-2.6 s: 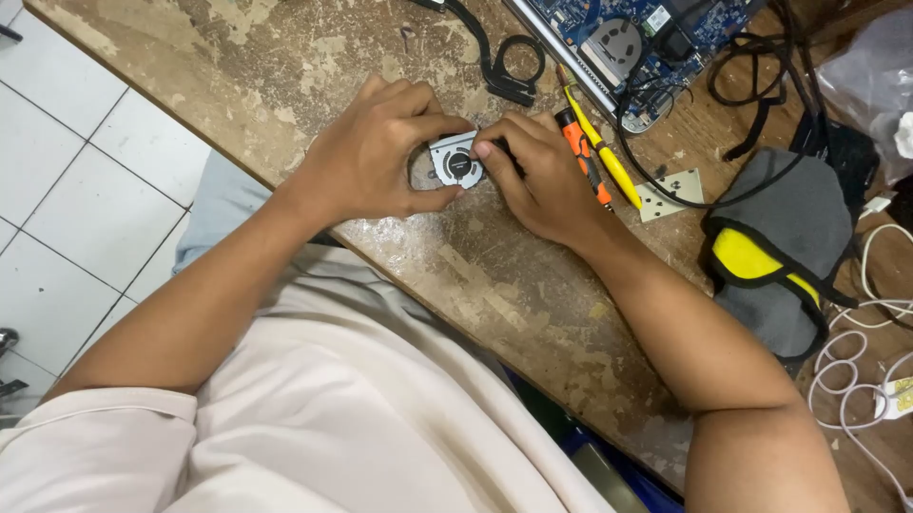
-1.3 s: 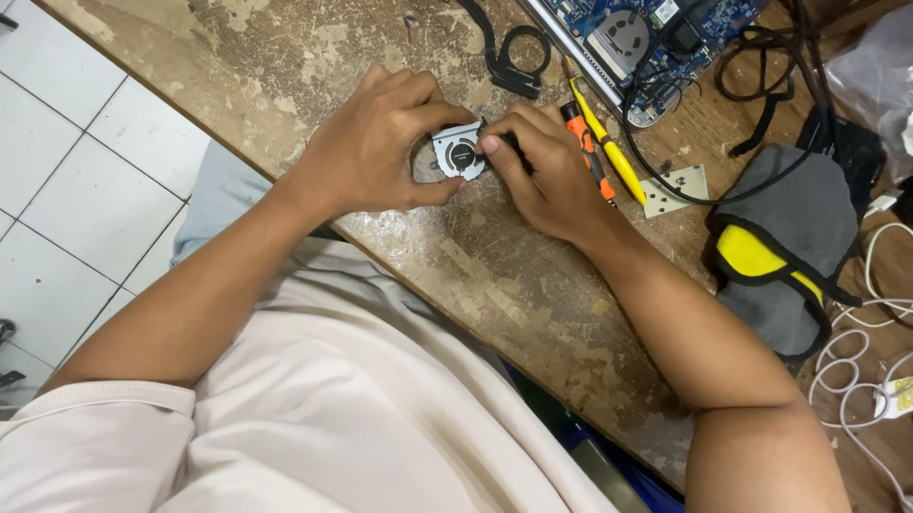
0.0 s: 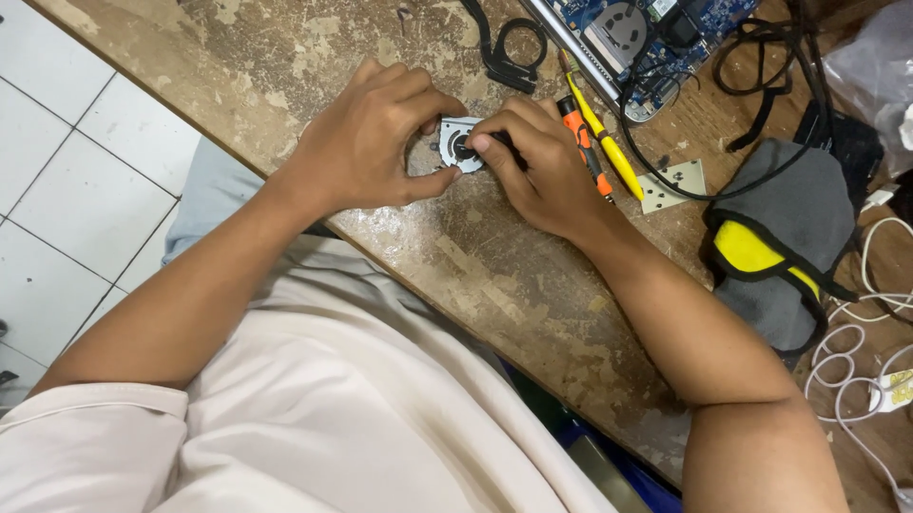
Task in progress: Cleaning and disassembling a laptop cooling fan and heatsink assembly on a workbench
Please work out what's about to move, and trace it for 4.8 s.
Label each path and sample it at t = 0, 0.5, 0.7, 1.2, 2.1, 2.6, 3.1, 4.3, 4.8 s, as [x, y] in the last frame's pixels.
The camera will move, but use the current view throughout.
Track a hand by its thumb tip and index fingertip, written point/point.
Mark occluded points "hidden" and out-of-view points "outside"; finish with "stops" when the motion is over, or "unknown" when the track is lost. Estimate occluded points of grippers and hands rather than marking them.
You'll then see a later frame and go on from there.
small black cleaning brush: [504, 144] [503, 140] [498, 146] [487, 150] [482, 157] [495, 136] [506, 130] [487, 157] [486, 153]
right hand: [474, 141]/[471, 142] [478, 138]/[462, 122] [474, 144]/[465, 144] [465, 153]/[449, 136] [462, 162]/[451, 155] [477, 141]/[478, 141] [485, 126]/[482, 129] [466, 157]/[460, 162] [464, 151]/[449, 140]

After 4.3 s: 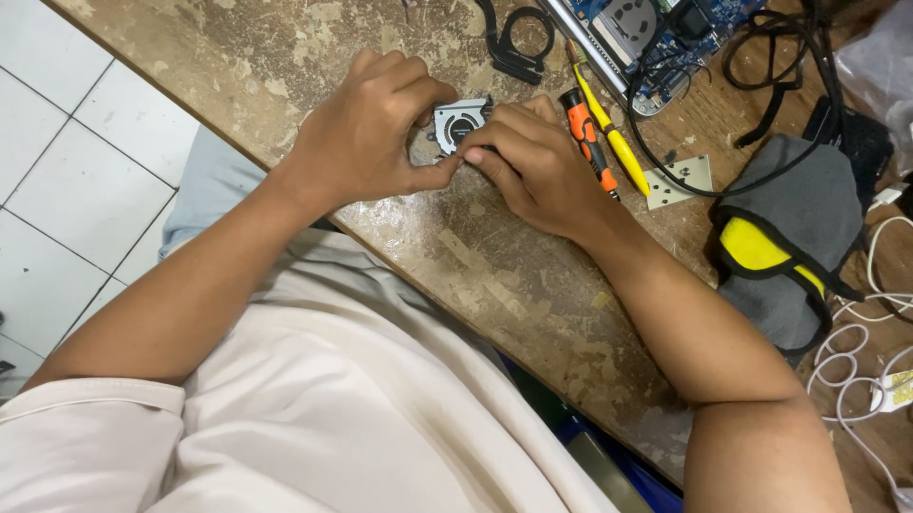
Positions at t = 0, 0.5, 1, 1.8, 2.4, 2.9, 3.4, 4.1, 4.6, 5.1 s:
silver and black laptop cooling fan: [459, 125] [457, 124] [460, 127] [460, 126] [463, 95] [445, 93] [437, 86] [440, 113] [447, 144] [439, 120]
small black cleaning brush: [492, 150] [491, 145] [499, 131] [508, 134] [526, 109] [515, 120] [506, 127] [502, 129] [517, 125] [499, 139]
left hand: [461, 157]/[452, 106] [462, 159]/[455, 104] [463, 160]/[455, 104] [463, 152]/[450, 108] [444, 110]/[454, 49] [422, 93]/[448, 66] [447, 101]/[434, 47] [450, 125]/[449, 118] [452, 152]/[453, 152] [457, 138]/[456, 126]
right hand: [470, 149]/[464, 154] [469, 143]/[453, 131] [479, 130]/[472, 129] [481, 131]/[472, 118] [502, 103]/[494, 89] [491, 116]/[484, 101] [483, 124]/[476, 111] [478, 131]/[471, 116] [502, 127]/[494, 107] [475, 138]/[467, 131]

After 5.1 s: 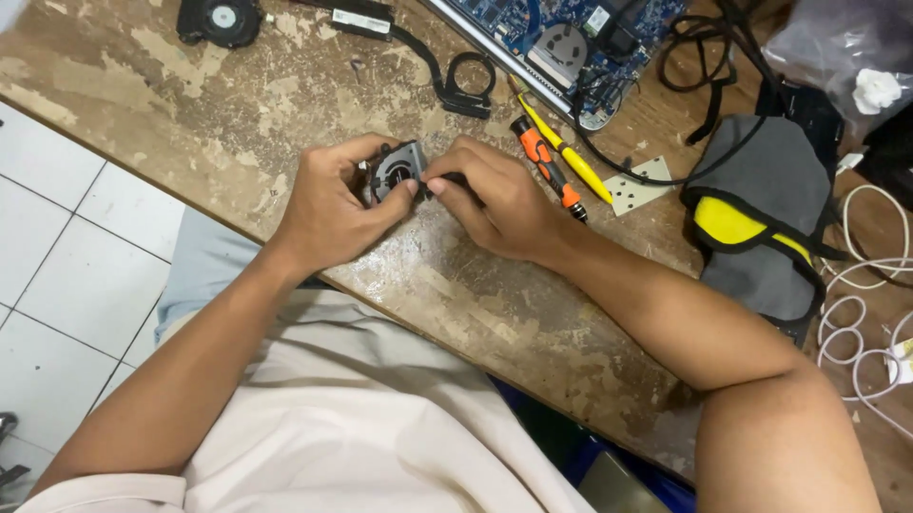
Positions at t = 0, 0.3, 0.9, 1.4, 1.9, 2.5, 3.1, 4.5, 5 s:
small black cleaning brush: [454, 180] [456, 179] [457, 184] [458, 164] [465, 177] [474, 177] [466, 187] [474, 170] [471, 168]
left hand: [416, 185]/[414, 173] [423, 185]/[415, 168] [401, 163]/[401, 171] [407, 187]/[395, 198] [418, 192]/[394, 214] [398, 197]/[387, 218] [405, 202]/[397, 221] [405, 206]/[390, 225] [414, 199]/[397, 220]
right hand: [431, 182]/[423, 177] [426, 179]/[419, 175] [436, 178]/[414, 172] [445, 161]/[422, 153] [455, 174]/[429, 166] [471, 178]/[445, 177] [470, 186]/[439, 178] [488, 165]/[464, 174] [489, 165]/[461, 173]

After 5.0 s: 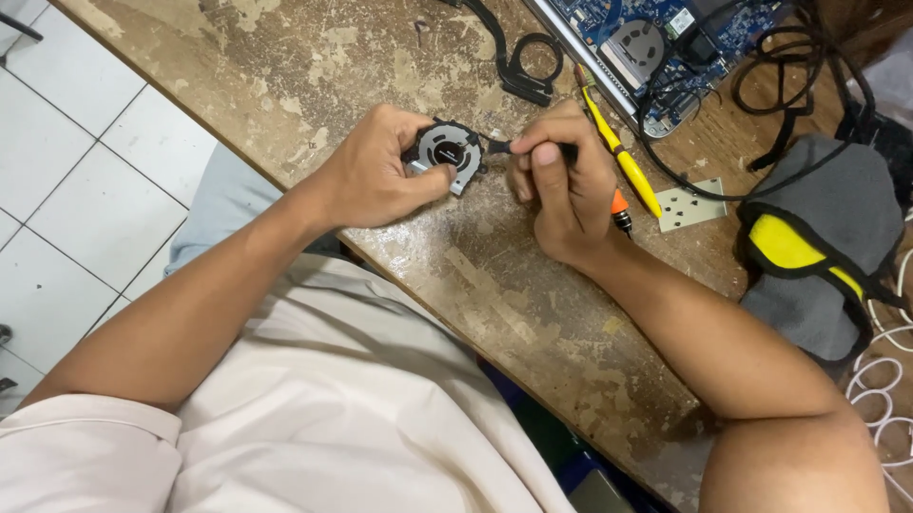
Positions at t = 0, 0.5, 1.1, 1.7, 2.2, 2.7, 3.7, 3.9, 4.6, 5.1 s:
silver and black laptop cooling fan: [448, 154] [439, 131] [435, 128] [439, 135] [441, 137] [442, 136] [439, 126] [430, 117] [428, 112] [426, 107]
small black cleaning brush: [531, 147] [516, 137] [518, 136] [517, 138] [518, 136] [537, 129] [512, 138] [523, 135] [504, 151] [506, 144]
left hand: [457, 173]/[436, 191] [453, 153]/[447, 167] [452, 150]/[441, 166] [453, 156]/[439, 174] [457, 160]/[443, 176] [459, 158]/[445, 175] [457, 147]/[437, 168] [449, 135]/[425, 156] [445, 132]/[422, 153] [441, 125]/[415, 147]
right hand: [551, 146]/[518, 150] [524, 133]/[498, 133] [517, 141]/[492, 130] [509, 142]/[483, 131] [513, 146]/[493, 133] [538, 133]/[517, 126] [515, 140]/[496, 134] [528, 143]/[504, 130] [499, 158]/[479, 142] [505, 153]/[483, 130]

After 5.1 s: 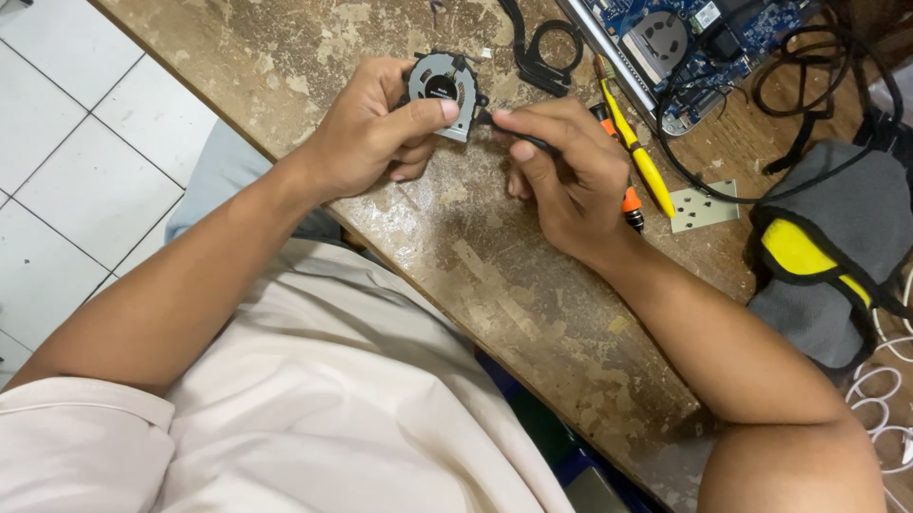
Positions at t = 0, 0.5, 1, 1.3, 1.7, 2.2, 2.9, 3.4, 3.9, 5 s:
silver and black laptop cooling fan: [442, 93] [452, 103] [447, 92] [447, 95] [448, 96] [444, 87] [449, 84] [446, 81] [456, 99] [465, 118]
small black cleaning brush: [525, 135] [518, 134] [520, 139] [528, 114] [525, 121] [528, 116] [533, 127] [533, 128] [544, 115] [551, 114]
left hand: [457, 112]/[429, 134] [463, 127]/[446, 149] [463, 112]/[445, 134] [462, 117]/[444, 134] [463, 117]/[450, 138] [458, 104]/[443, 138] [460, 104]/[455, 138] [459, 100]/[467, 134] [471, 124]/[442, 151] [480, 141]/[452, 162]
right hand: [524, 144]/[501, 119] [515, 147]/[498, 121] [520, 146]/[497, 127] [524, 121]/[509, 96] [525, 132]/[507, 110] [521, 126]/[510, 96] [526, 133]/[522, 97] [534, 135]/[521, 104] [553, 125]/[534, 99] [559, 115]/[538, 107]

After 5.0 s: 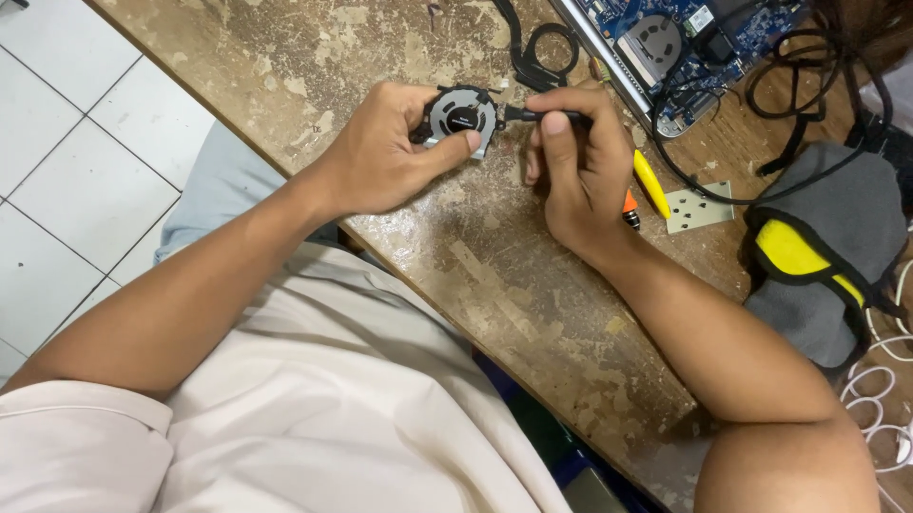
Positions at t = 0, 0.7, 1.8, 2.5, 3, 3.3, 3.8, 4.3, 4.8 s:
silver and black laptop cooling fan: [462, 120] [463, 122] [469, 140] [471, 138] [463, 120] [461, 114] [460, 116] [466, 130] [466, 131]
small black cleaning brush: [548, 115] [562, 124] [557, 137] [552, 112] [546, 106] [549, 111] [544, 110] [549, 101] [550, 104]
left hand: [477, 142]/[450, 164] [483, 144]/[450, 169] [488, 160]/[462, 179] [486, 143]/[475, 150] [475, 125]/[456, 119] [474, 119]/[457, 107] [473, 126]/[462, 114] [478, 145]/[470, 128] [479, 146]/[468, 131]
right hand: [556, 117]/[535, 109] [575, 124]/[556, 122] [577, 141]/[555, 135] [539, 100]/[547, 87] [526, 106]/[537, 94] [529, 112]/[548, 107] [540, 114]/[528, 108] [544, 103]/[530, 101] [543, 104]/[531, 106]

